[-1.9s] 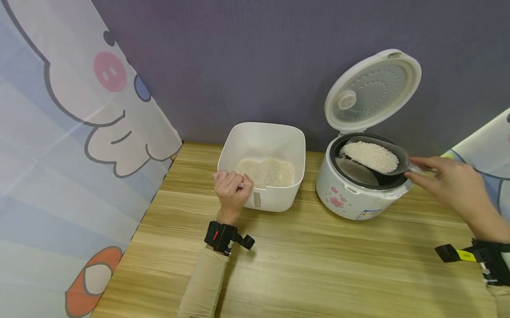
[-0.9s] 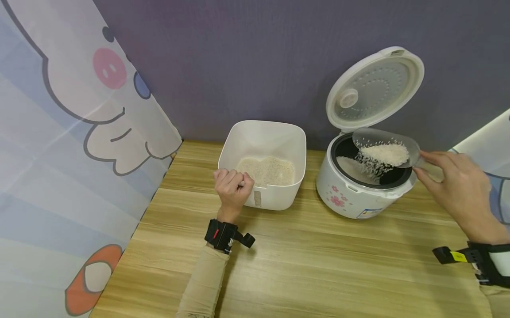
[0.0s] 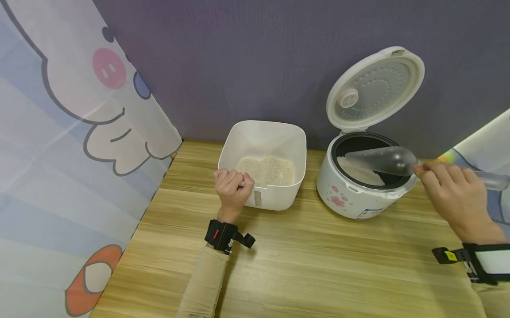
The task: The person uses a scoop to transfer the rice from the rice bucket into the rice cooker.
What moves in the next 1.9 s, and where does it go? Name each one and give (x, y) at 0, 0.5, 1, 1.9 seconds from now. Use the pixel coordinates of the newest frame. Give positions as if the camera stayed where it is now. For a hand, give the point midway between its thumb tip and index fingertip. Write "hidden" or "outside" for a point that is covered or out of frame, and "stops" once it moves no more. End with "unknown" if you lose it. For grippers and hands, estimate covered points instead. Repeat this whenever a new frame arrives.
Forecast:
clear plastic rice scoop: (401, 163) (403, 165) (401, 148) (306, 146)
right hand: (439, 174) (441, 176) (434, 158) (331, 146)

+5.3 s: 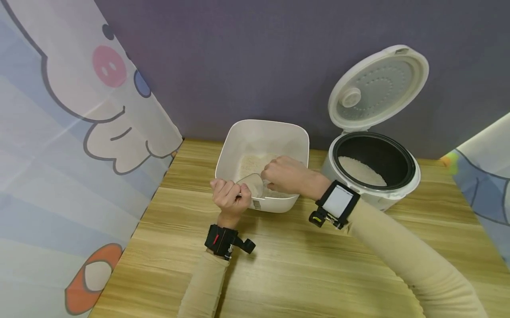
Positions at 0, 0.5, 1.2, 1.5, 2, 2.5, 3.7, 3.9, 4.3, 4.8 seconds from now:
clear plastic rice scoop: (257, 184) (257, 181) (257, 175) (259, 171) (260, 165) (262, 159) (302, 151) (321, 147) (353, 149) (380, 154)
right hand: (269, 185) (269, 185) (273, 176) (273, 171) (274, 166) (278, 159) (326, 153) (346, 152) (380, 157) (410, 164)

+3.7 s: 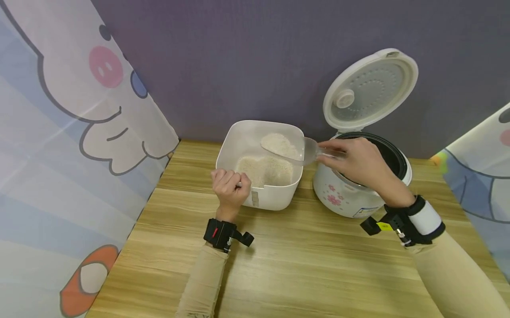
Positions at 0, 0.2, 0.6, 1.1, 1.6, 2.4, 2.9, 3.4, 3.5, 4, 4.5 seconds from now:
clear plastic rice scoop: (298, 150) (317, 147) (347, 148) (373, 154) (386, 155) (392, 151) (393, 150) (392, 157) (393, 159) (395, 162) (394, 154)
right hand: (321, 152) (340, 151) (373, 156) (402, 163) (416, 165) (420, 158) (427, 162) (424, 170) (424, 172) (428, 176) (426, 165)

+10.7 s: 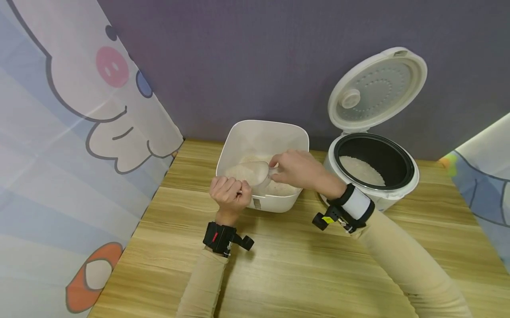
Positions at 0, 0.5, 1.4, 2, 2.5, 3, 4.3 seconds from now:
clear plastic rice scoop: (257, 174) (259, 170) (267, 164) (294, 155) (331, 152) (366, 155) (394, 159)
right hand: (271, 173) (274, 170) (287, 165) (316, 158) (355, 160) (390, 166) (425, 172)

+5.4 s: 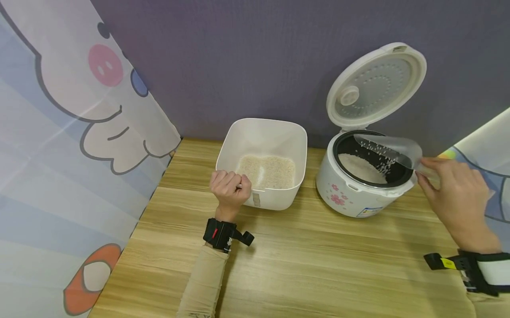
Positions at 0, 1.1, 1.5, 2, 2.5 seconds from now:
clear plastic rice scoop: (401, 153) (400, 155) (397, 143) (315, 145) (292, 151)
right hand: (433, 164) (430, 172) (425, 160) (344, 144) (314, 141)

